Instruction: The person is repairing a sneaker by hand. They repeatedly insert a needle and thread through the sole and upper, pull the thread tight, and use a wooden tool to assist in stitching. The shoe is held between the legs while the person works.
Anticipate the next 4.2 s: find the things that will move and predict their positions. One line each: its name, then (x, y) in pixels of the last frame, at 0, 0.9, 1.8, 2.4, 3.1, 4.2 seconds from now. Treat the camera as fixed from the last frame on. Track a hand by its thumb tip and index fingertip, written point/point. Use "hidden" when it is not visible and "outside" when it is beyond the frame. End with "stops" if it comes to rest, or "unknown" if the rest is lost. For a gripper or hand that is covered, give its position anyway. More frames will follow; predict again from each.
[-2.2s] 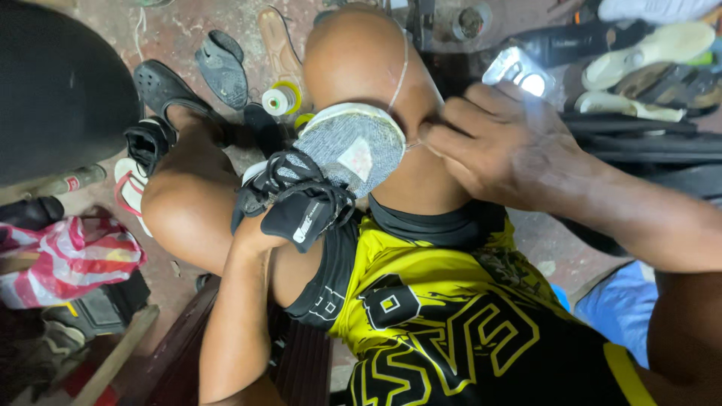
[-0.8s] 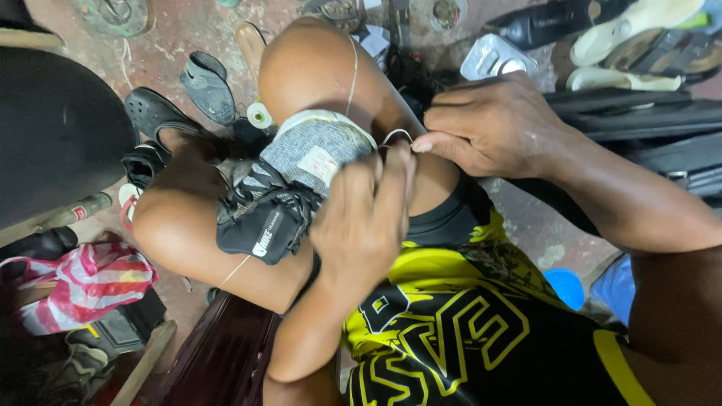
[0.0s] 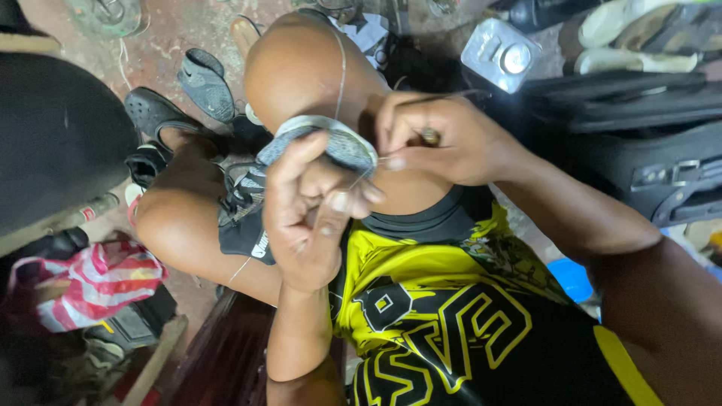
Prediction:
grey knit sneaker with black laces: (296, 152) (296, 152) (295, 177) (309, 190) (307, 173) (307, 180)
wooden-handled stitching awl: (429, 136) hidden (414, 138) (403, 141) (415, 111) (427, 142)
white stitching thread: (367, 171) (404, 174) (263, 249) (222, 261) (237, 261) (375, 120)
left hand: (346, 188)/(322, 137) (409, 179)/(387, 130) (286, 258)/(233, 251) (212, 241)/(228, 258) (170, 303)/(161, 314) (266, 246)/(264, 256)
right hand: (396, 168)/(407, 163) (535, 19)/(532, 26) (385, 170)/(385, 101) (358, 173)/(353, 115) (371, 141)/(374, 84) (401, 187)/(380, 75)

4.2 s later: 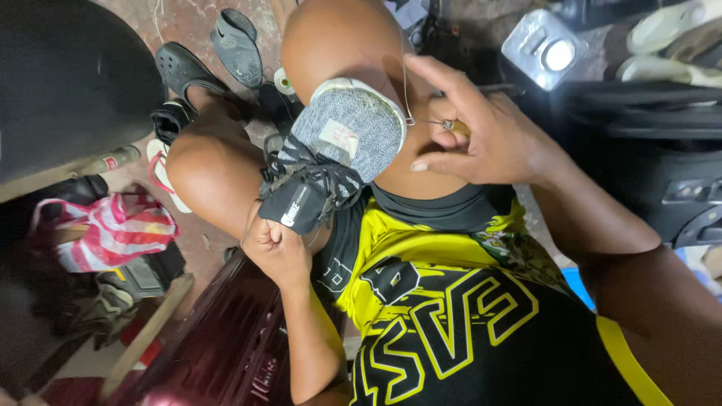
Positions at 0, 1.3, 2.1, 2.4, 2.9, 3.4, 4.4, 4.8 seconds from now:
grey knit sneaker with black laces: (333, 152) (330, 151) (331, 154) (321, 151) (326, 153) (354, 138) (310, 168) (317, 182)
wooden-handled stitching awl: (453, 127) hidden hidden hidden hidden (477, 78) (370, 181) hidden
white stitching thread: (406, 101) (283, 248) (271, 239) (388, 46) (223, 212) (405, 100) (390, 70) (390, 70)
left hand: (286, 210)/(284, 219) (303, 208)/(297, 194) (280, 202)/(289, 207) (286, 216)/(289, 218) (226, 233)/(216, 234) (392, 162)/(283, 101) (334, 220)/(241, 114) (347, 240)/(269, 122)
right hand: (422, 168)/(418, 57) (365, 132)/(393, 108) (471, 127)/(463, 134) (346, 144)/(377, 134) (464, 62)/(459, 72) (489, 24)/(458, 48) (381, 188)/(362, 176) (372, 189)/(339, 191)

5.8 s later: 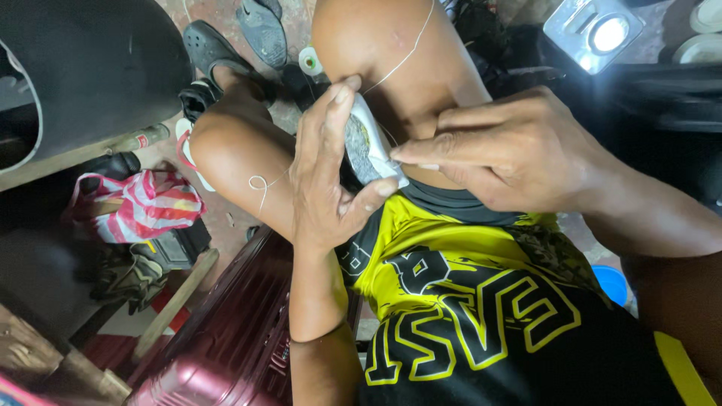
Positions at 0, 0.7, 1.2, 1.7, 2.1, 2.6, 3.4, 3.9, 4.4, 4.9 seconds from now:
grey knit sneaker with black laces: (367, 144) (363, 147) (373, 145) (372, 141) (386, 146) (403, 126) (392, 127) (374, 139) (351, 139) (349, 144)
wooden-handled stitching awl: hidden (423, 166) (432, 157) (441, 148) hidden hidden (491, 109) (510, 96) (487, 112) hidden
left hand: (400, 183)/(342, 97) (392, 189)/(341, 98) (407, 183)/(382, 112) (397, 175)/(329, 107) (420, 182)/(375, 143) (424, 162)/(401, 120) (416, 164)/(373, 118) (333, 180)/(314, 170) (328, 192)/(324, 155) (394, 167)/(382, 132)
right hand: (449, 158)/(405, 153) (440, 155)/(402, 156) (431, 176)/(410, 156) (457, 145)/(433, 137) (461, 156)/(431, 156) (475, 148)/(440, 140) (452, 130)/(444, 118) (483, 116)/(463, 107) (457, 121)/(443, 114) (478, 139)/(444, 124)

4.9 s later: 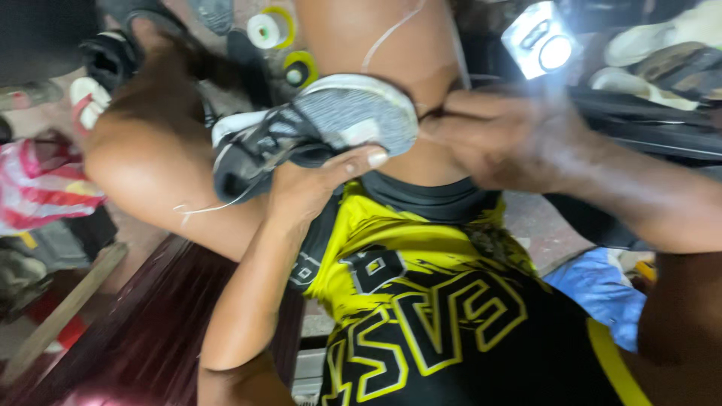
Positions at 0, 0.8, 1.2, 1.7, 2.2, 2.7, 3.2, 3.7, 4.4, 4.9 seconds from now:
grey knit sneaker with black laces: (316, 133) (301, 133) (299, 129) (302, 138) (280, 142) (219, 129) (156, 111) (207, 139) (218, 131) (226, 134)
left hand: (365, 164)/(352, 124) (372, 160)/(358, 132) (352, 152)/(335, 114) (300, 176)/(290, 118) (266, 183)/(269, 133) (157, 182)/(158, 111) (114, 154)/(127, 80) (98, 144)/(151, 99) (152, 172)/(206, 129) (146, 162)/(204, 114)
right hand: (456, 143)/(424, 123) (427, 169)/(433, 149) (415, 165)/(412, 139) (429, 162)/(423, 136) (419, 173)/(413, 147) (483, 204)/(557, 193) (338, 60)/outside (352, 22)/outside (363, 15)/outside (370, 19)/outside

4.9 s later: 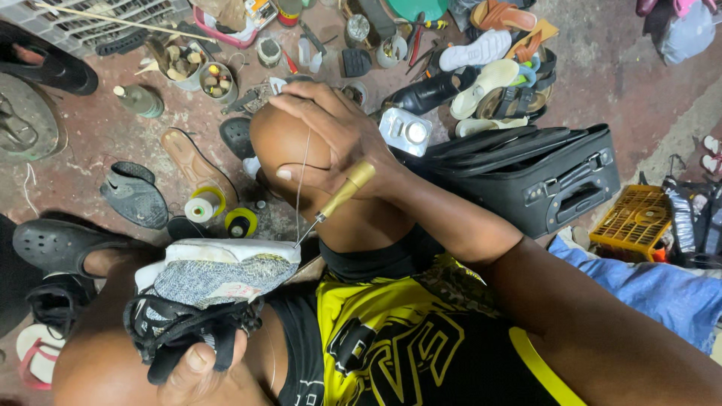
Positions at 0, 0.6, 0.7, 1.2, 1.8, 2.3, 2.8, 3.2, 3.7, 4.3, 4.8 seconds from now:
grey knit sneaker with black laces: (209, 295) (208, 274) (203, 279) (195, 282) (209, 234) (228, 243) (221, 243) (238, 228) (238, 241) (239, 229) (231, 237)
white stitching thread: (302, 175) (302, 175) (302, 175) (302, 175) (302, 175) (302, 175) (302, 175) (239, 297) (215, 321) (293, 144) (285, 149)
left hand: (149, 350)/(186, 288) (159, 335)/(194, 273) (152, 339)/(189, 273) (135, 344)/(179, 270) (175, 269)/(190, 231) (241, 257)/(250, 221) (237, 307)/(238, 259) (248, 349)/(213, 345) (158, 381)/(151, 363) (227, 318)/(222, 312) (211, 313)/(212, 297)
right hand: (285, 175)/(279, 98) (288, 179)/(299, 72) (303, 187)/(315, 82) (356, 200)/(361, 133) (368, 207)/(371, 151) (310, 295)/(297, 256) (245, 257)/(261, 245) (261, 212)/(283, 214) (262, 242)/(266, 236) (263, 284)/(254, 264) (264, 298)/(249, 277)

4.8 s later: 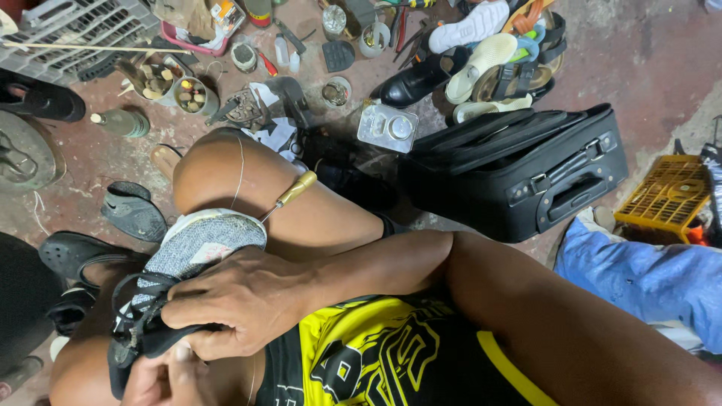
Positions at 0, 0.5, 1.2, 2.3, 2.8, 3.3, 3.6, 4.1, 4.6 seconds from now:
grey knit sneaker with black laces: (180, 276) (186, 279) (214, 274) (205, 283) (204, 281) (209, 276) (213, 272) (222, 274) (205, 287)
wooden-handled stitching awl: (292, 193) (292, 193) (297, 209) hidden hidden hidden hidden hidden hidden
white stitching thread: (240, 175) (229, 181) (238, 173) (233, 176) (233, 172) (222, 184) (211, 197) (219, 191) (289, 222)
left hand: (177, 344)/(178, 328) (182, 328)/(179, 310) (210, 307)/(213, 293) (214, 301)/(219, 289) (212, 300)/(218, 290) (215, 293)/(219, 283) (219, 286)/(225, 275) (225, 285)/(231, 275) (140, 384)/(133, 371)
right hand: (196, 346)/(179, 327) (207, 356)/(187, 336) (298, 217)/(284, 216) (294, 249)/(257, 241) (278, 252)/(244, 244) (299, 239)/(271, 232) (273, 241)/(267, 227) (283, 233)/(307, 204) (319, 211)/(335, 188)

